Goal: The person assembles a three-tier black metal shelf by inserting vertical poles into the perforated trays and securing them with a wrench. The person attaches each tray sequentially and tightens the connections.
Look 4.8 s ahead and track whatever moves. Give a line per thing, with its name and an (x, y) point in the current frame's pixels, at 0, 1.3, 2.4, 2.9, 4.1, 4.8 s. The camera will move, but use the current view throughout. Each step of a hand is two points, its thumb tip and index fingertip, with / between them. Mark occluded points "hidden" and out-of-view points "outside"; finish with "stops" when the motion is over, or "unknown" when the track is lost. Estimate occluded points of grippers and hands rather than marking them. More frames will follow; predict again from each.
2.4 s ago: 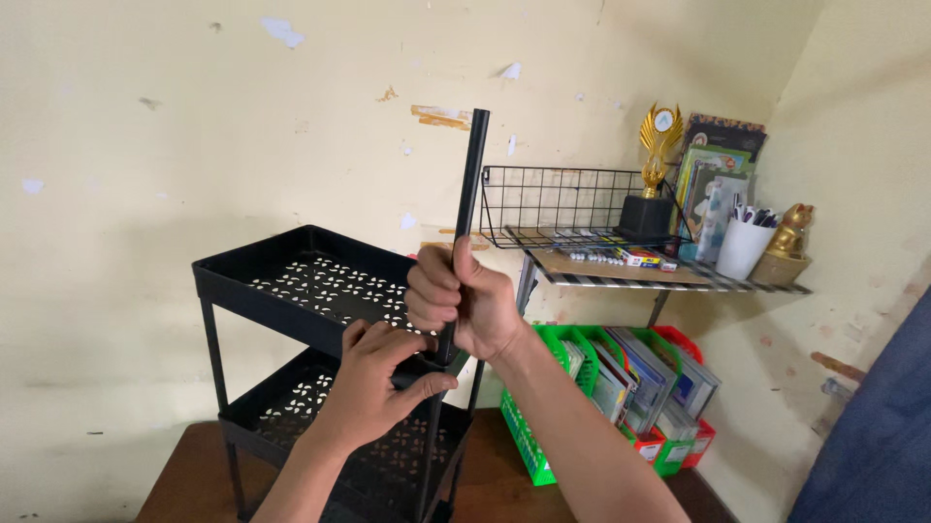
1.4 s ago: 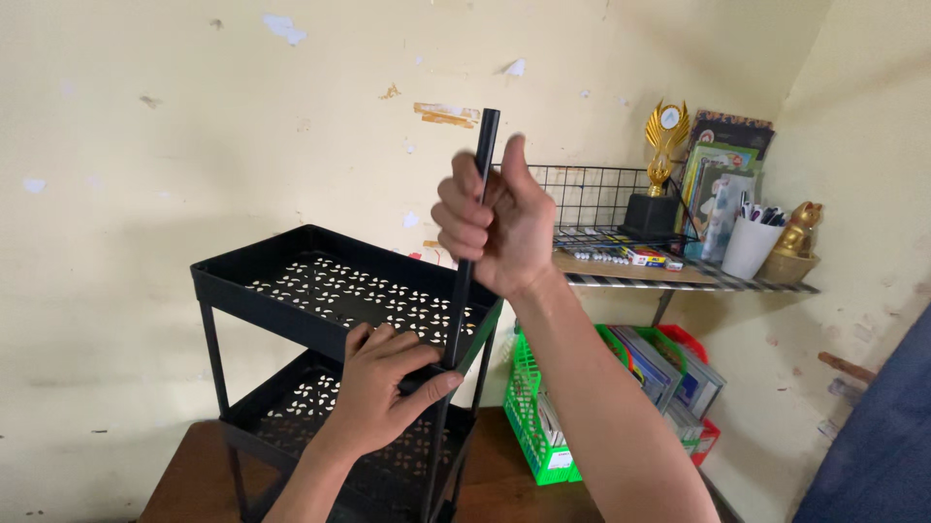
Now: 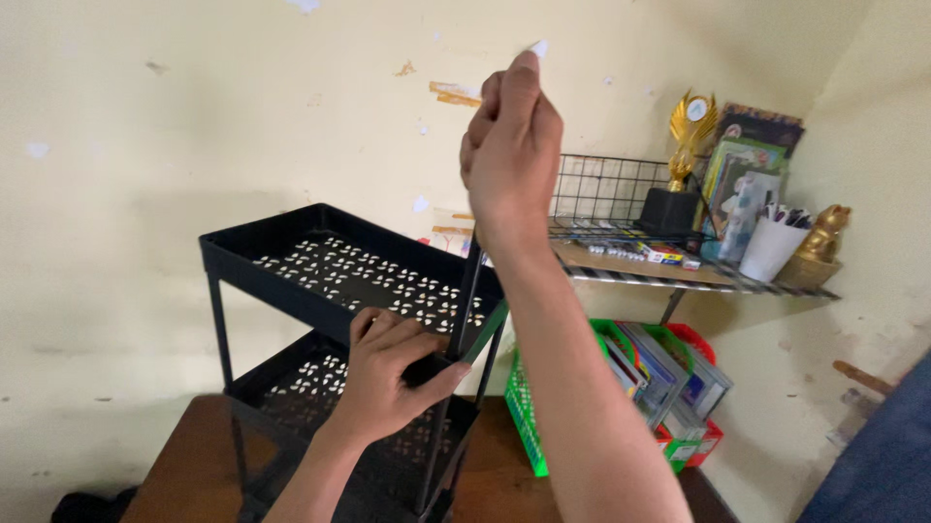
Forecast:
black metal pole: (479, 232) hidden hidden hidden (509, 191) (509, 191)
black metal pole: hidden outside outside outside (421, 496) (412, 410)
left hand: (468, 368)/(445, 345) outside outside outside (317, 509)/(321, 492) (297, 427)/(298, 407)
right hand: (534, 57)/(496, 123) outside outside outside (528, 496)/(524, 482) (527, 418)/(525, 402)

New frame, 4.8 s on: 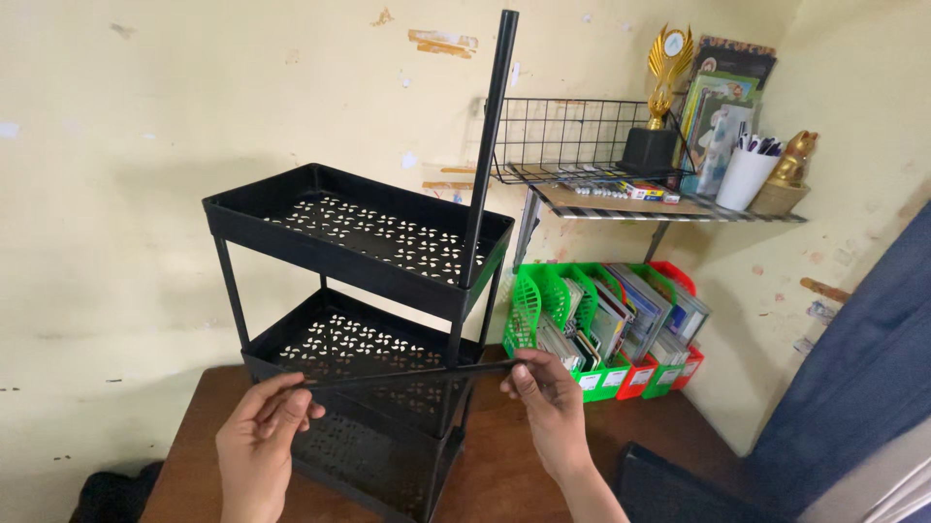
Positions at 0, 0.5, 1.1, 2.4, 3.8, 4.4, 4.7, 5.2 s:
black metal pole: (487, 150) (487, 150) (487, 150) (148, 94) (259, 74) (324, 70) (361, 70) (403, 81)
black metal pole: (410, 373) (409, 304) (525, 261) (399, 255) (440, 270) (472, 254) (471, 257) (473, 268)
left hand: (302, 398)/(301, 380) (287, 316)/(290, 303) (432, 280)/(421, 259) (182, 202)/(140, 180) (385, 307)/(362, 245) (366, 301)/(354, 298) (338, 285)/(333, 276) (312, 269)/(317, 263)
right hand: (518, 369)/(515, 356) (540, 297)/(532, 285) (588, 250)/(554, 246) (371, 262)/(372, 260) (421, 272)/(429, 267) (451, 244)/(457, 237) (448, 255)/(453, 243) (448, 259)/(441, 247)

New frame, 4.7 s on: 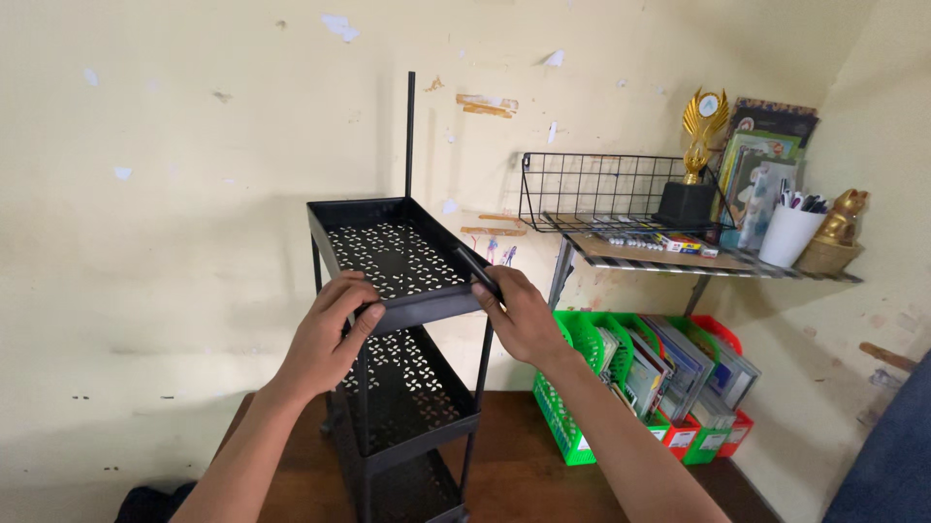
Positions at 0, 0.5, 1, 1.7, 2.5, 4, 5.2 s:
black three-tier shelf rack: (400, 370) (406, 364) (404, 360) (401, 363) (403, 390) (392, 356) (392, 356)
black metal pole: (410, 135) (444, 143) (503, 149) (484, 151) (381, 159) (349, 138) (349, 138)
black metal pole: (498, 292) (499, 302) (491, 316) (500, 297) (566, 256) (562, 200) (551, 194)
left hand: (381, 311)/(376, 304) (360, 297)/(364, 292) (321, 276)/(334, 268) (345, 296)/(340, 273) (482, 378)/(485, 333) (520, 332)/(511, 325) (525, 328)/(513, 319)
right hand: (476, 289)/(481, 279) (476, 292)/(471, 282) (476, 295)/(449, 298) (481, 284)/(469, 286) (544, 240)/(559, 243) (554, 166)/(542, 219) (542, 165)/(546, 212)

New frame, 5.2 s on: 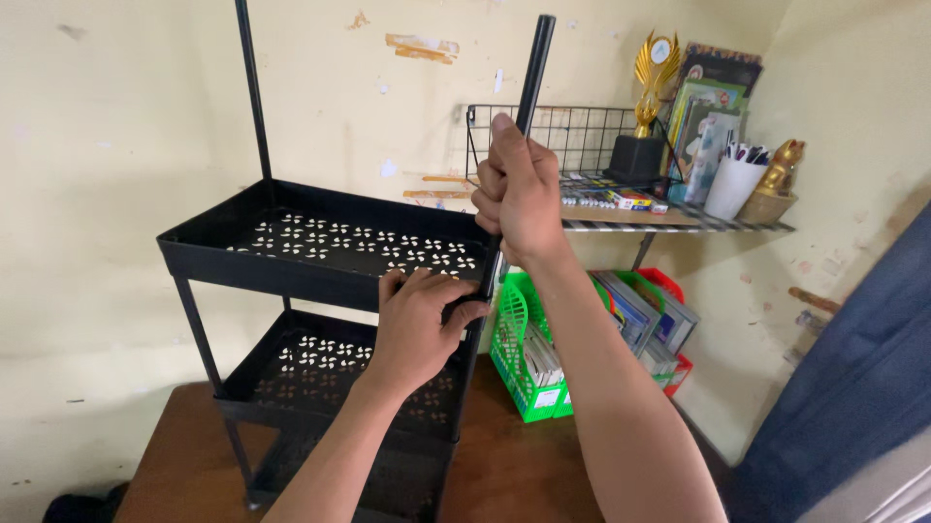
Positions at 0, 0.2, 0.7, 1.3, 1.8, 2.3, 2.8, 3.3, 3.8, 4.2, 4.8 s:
black three-tier shelf rack: (337, 356) (337, 356) (337, 356) (337, 356) (337, 356) (337, 356) (337, 356) (337, 356) (321, 339) (326, 359) (322, 359)
black metal pole: (253, 80) (253, 80) (253, 80) (253, 80) (253, 80) (253, 80) (253, 80) (253, 80) (250, 67) (265, 61) (367, 101)
black metal pole: (516, 157) (512, 157) (512, 177) (505, 196) (486, 191) (472, 177) (464, 188) (453, 180) (405, 180) (273, 177) (211, 150)
left hand: (487, 310)/(474, 300) (488, 309)/(473, 300) (484, 312)/(472, 305) (481, 326)/(461, 312) (453, 321)/(443, 319) (444, 310)/(431, 311) (440, 317)/(425, 316) (432, 311)/(416, 314) (408, 312)/(389, 320) (318, 308)/(314, 315) (249, 275)/(258, 281)
right hand: (505, 121)/(510, 178) (502, 124)/(491, 177) (505, 145)/(507, 199) (535, 118)/(497, 170) (532, 47)/(494, 128) (507, 51)/(474, 130) (510, 30)/(486, 103) (483, 14)/(457, 83) (452, 62)/(402, 120) (418, 270)/(426, 250) (389, 306)/(407, 291)

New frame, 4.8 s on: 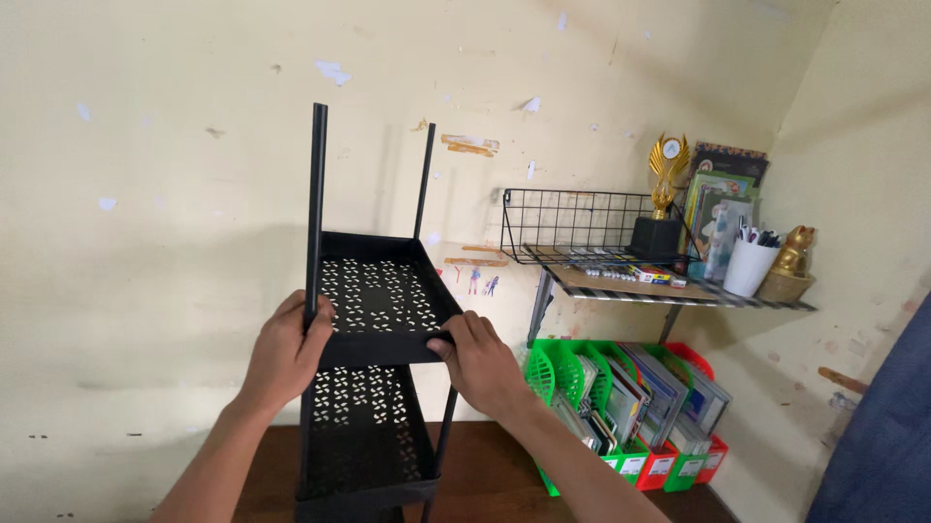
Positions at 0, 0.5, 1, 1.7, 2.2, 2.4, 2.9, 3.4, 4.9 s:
black three-tier shelf rack: (371, 392) (393, 397) (381, 397) (392, 408) (415, 406) stops
black metal pole: (425, 182) (536, 201) (521, 210) (549, 232) stops
black metal pole: (316, 215) (268, 183) (251, 195) (288, 188) (301, 219) stops
left hand: (324, 311)/(329, 318) (289, 299)/(275, 274) (381, 356)/(374, 341) (288, 337)/(291, 312) (280, 427)/(265, 383) outside/(279, 522) outside outside outside
right hand: (431, 344)/(447, 333) (355, 394)/(355, 339) (410, 345)/(402, 319) (478, 342)/(480, 317) (478, 398)/(487, 356) outside/(406, 497) outside outside outside

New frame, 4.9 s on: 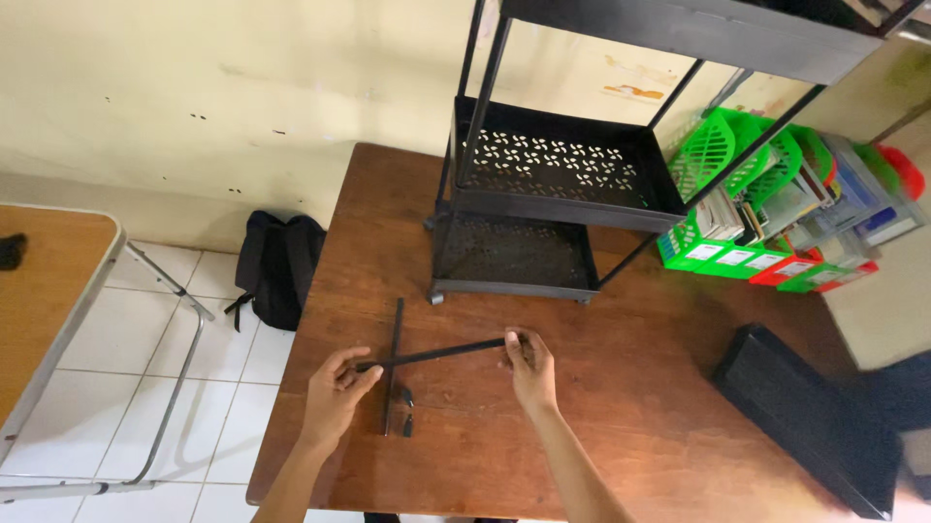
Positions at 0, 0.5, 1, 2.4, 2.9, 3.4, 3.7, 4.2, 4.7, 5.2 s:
black three-tier shelf rack: (575, 153) (575, 153) (575, 153) (565, 137) (567, 127) (614, 139) (610, 128) (602, 122) (593, 130) (563, 117)
black metal pole: (436, 353) (524, 327) (627, 201) outside outside outside (793, 142) outside outside outside
left hand: (377, 370)/(371, 352) (452, 322)/(453, 309) (552, 206)/(551, 184) (736, 9)/(690, 16) (845, 79)/outside (696, 22)/(649, 22) (795, 38)/outside outside outside outside
right hand: (511, 335)/(506, 333) (606, 336)/(602, 327) (751, 224)/(749, 210) (923, 21)/outside (911, 86)/outside (835, 71)/(839, 14) (929, 19)/(874, 9) (793, 95)/(825, 22) (910, 24)/outside (895, 17)/outside

